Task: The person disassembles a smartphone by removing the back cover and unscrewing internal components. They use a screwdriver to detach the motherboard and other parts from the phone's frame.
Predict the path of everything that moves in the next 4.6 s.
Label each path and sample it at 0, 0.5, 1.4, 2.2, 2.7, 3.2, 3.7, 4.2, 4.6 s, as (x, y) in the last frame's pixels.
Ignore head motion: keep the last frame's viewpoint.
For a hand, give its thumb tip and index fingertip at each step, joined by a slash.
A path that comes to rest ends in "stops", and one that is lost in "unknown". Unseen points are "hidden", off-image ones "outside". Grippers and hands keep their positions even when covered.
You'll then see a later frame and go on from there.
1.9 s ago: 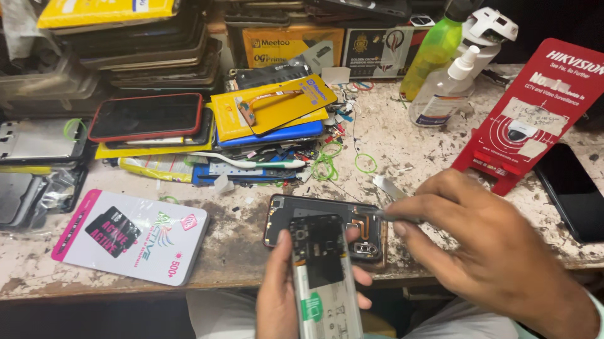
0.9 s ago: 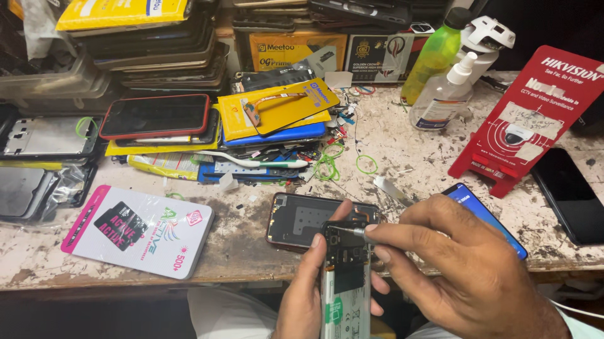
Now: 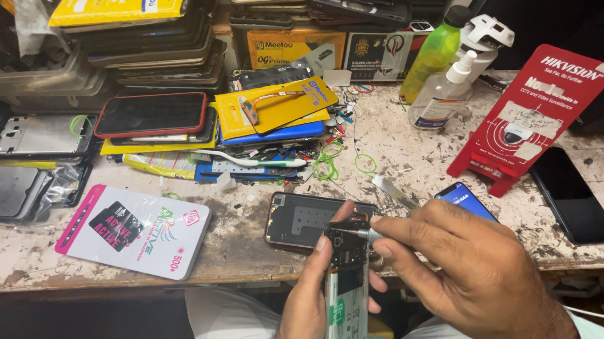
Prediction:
opened smartphone with exposed battery: (347, 285) (345, 284) (349, 280) (350, 286) (348, 284) (339, 279) (320, 280) (328, 283) (336, 280)
silver precision screwdriver: (375, 234) (384, 232) (387, 221) (379, 206) (374, 212) (358, 218) (388, 215) (363, 232) (392, 235)
black motherboard cover plate: (348, 248) (345, 245) (351, 244) (350, 241) (348, 239) (335, 244) (316, 240) (323, 242) (332, 240)
left hand: (320, 240)/(346, 209) (316, 237)/(347, 208) (321, 234)/(351, 207) (318, 226)/(357, 199) (315, 228)/(351, 201) (303, 226)/(342, 198) (275, 231)/(326, 211) (286, 234)/(351, 231) (294, 230)/(336, 198)
right hand: (386, 257)/(382, 223) (391, 256)/(383, 213) (384, 242)/(384, 214) (377, 230)/(382, 196) (371, 236)/(364, 188) (363, 244)/(363, 217) (393, 230)/(390, 212) (371, 247)/(366, 230) (399, 252)/(404, 230)

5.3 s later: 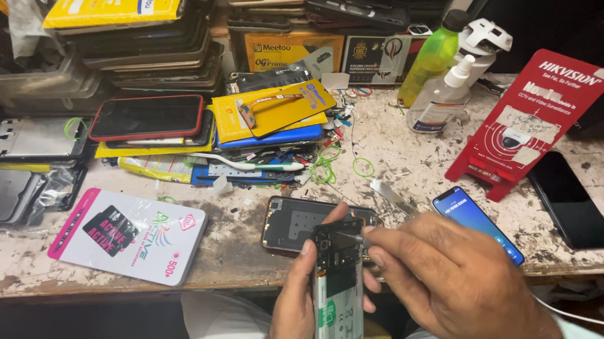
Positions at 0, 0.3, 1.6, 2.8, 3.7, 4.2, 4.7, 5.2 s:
opened smartphone with exposed battery: (338, 284) (340, 285) (336, 284) (335, 285) (334, 284) (326, 285) stops
silver precision screwdriver: (370, 241) (372, 234) (366, 232) (371, 227) (379, 228) (383, 221) (380, 235) (376, 233)
black motherboard cover plate: (338, 248) (340, 247) (336, 246) (335, 246) (333, 245) (321, 247) stops
left hand: (305, 241)/(341, 208) (305, 240)/(342, 209) (302, 237)/(340, 206) (302, 237)/(339, 208) (297, 235)/(338, 205) (286, 234)/(355, 226) (282, 238)/(348, 230) (286, 242)/(339, 221)
right hand: (377, 263)/(375, 231) (377, 255)/(375, 223) (384, 261)/(373, 228) (374, 232)/(374, 207) (371, 242)/(374, 216) (378, 236)/(376, 215) (381, 252)/(381, 229) (372, 251)/(377, 228)

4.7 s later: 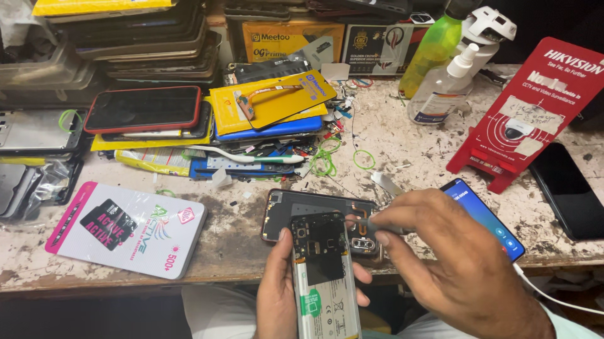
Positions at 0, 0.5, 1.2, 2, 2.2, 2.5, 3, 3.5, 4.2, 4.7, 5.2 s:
silver precision screwdriver: (382, 227) (378, 225) (375, 226) (368, 219) (374, 219) (361, 223) (374, 214) (372, 212) (378, 210) (403, 212) (389, 228)
left hand: (283, 231)/(349, 223) (287, 235)/(340, 214) (286, 238)/(335, 219) (287, 233)/(334, 211) (285, 231)/(333, 210) (290, 230)/(341, 211) (291, 229)/(340, 211) (285, 228)/(336, 208) (285, 226)/(333, 204) (274, 232)/(333, 221) (288, 231)/(351, 227)
right hand: (384, 244)/(384, 221) (375, 243)/(379, 220) (382, 247)/(370, 216) (381, 223)/(377, 213) (380, 237)/(371, 215) (383, 243)/(366, 218) (378, 220)/(374, 200) (372, 217)/(377, 186) (377, 228)/(375, 189) (403, 229)/(395, 208) (395, 247)/(390, 227)

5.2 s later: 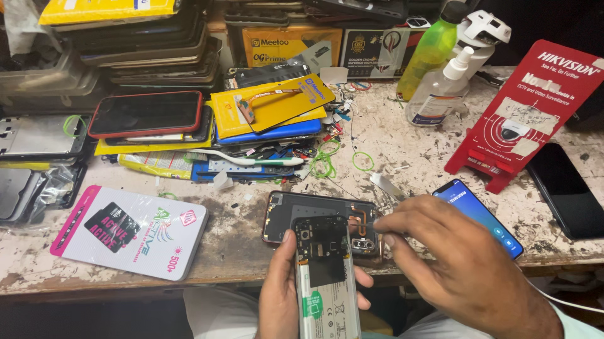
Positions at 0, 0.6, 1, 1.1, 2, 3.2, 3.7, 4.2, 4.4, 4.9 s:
silver precision screwdriver: (385, 229) (385, 232) (393, 227) (379, 229) (403, 226) (374, 226) (361, 222) (364, 219) (375, 213) (381, 212)
black motherboard cover plate: (323, 244) (327, 245) (329, 245) (327, 246) (329, 245) (319, 247) (316, 247) (311, 244) (311, 241) (313, 238)
left hand: (285, 234)/(349, 229) (292, 235)/(340, 213) (293, 240)/(340, 217) (293, 239)/(339, 217) (297, 242)/(340, 220) (285, 243)/(331, 217) (280, 243)/(327, 216) (275, 239)/(322, 212) stops
right hand: (391, 248)/(385, 229) (391, 250)/(390, 226) (392, 247)/(391, 219) (386, 243)/(384, 220) (387, 233)/(391, 204) (380, 237)/(377, 221) (371, 247)/(361, 215) (369, 228)/(365, 209) (373, 225)/(371, 191) (375, 233)/(377, 200)

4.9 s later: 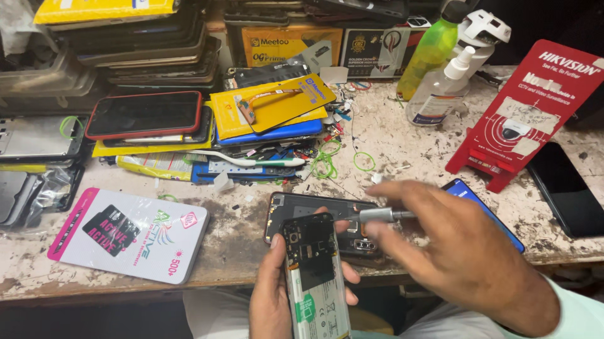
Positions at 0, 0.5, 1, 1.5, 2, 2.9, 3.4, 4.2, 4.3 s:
opened smartphone with exposed battery: (316, 279) (311, 283) (318, 285) (278, 275) (301, 274) (322, 280) (331, 286) (294, 295) (286, 295)
silver precision screwdriver: (379, 216) (382, 222) (410, 214) (455, 184) (437, 229) (370, 284) (382, 275) (397, 229) (376, 232)
black motherboard cover plate: (311, 242) (306, 252) (316, 256) (269, 243) (291, 237) (316, 241) (328, 246) (341, 205) (329, 214)
left hand: (273, 239)/(320, 213) (271, 243)/(336, 229) (280, 247)/(342, 235) (225, 242)/(288, 219) (247, 237)/(308, 216) (275, 242)/(313, 231) (289, 244)/(344, 239) (245, 252)/(309, 238) (236, 254)/(301, 239)
right hand: (374, 237)/(375, 204) (382, 238)/(378, 220) (408, 229)/(405, 209) (467, 187)/(458, 178) (459, 221)/(440, 211) (338, 280)/(334, 249) (352, 265)/(352, 251) (367, 218)/(371, 213) (352, 227)/(354, 217)

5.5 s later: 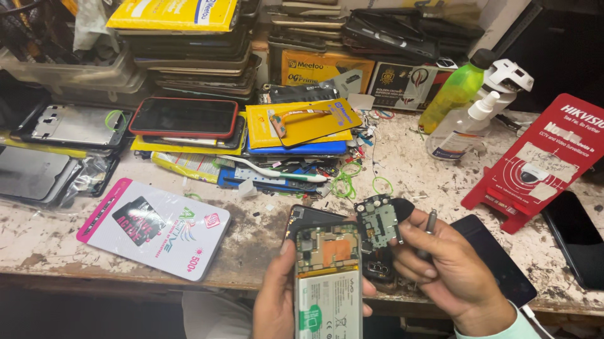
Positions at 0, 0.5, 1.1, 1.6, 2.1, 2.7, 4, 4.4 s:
opened smartphone with exposed battery: (327, 284) (330, 287) (334, 291) (336, 288) (339, 287) (341, 293) (319, 296) (317, 300)
silver precision screwdriver: (428, 231) (406, 238) (397, 236) (395, 243) (402, 253) (396, 244) (395, 218) (386, 222)
black motherboard cover plate: (380, 221) (362, 215) (362, 221) (359, 224) (358, 223) (362, 226) (359, 238) (352, 227)
left hand: (285, 245)/(344, 231) (291, 247)/(345, 246) (301, 258)/(337, 243) (306, 253)/(339, 246) (305, 259)/(343, 234) (316, 265)/(345, 236) (278, 253)/(334, 251) (271, 254)/(330, 247)
right hand: (406, 225)/(399, 231) (374, 228)/(373, 200) (366, 232)/(372, 217) (365, 234)/(371, 218) (364, 230)/(368, 211) (368, 235)/(370, 219) (360, 228)/(365, 224) (359, 228)/(363, 217)

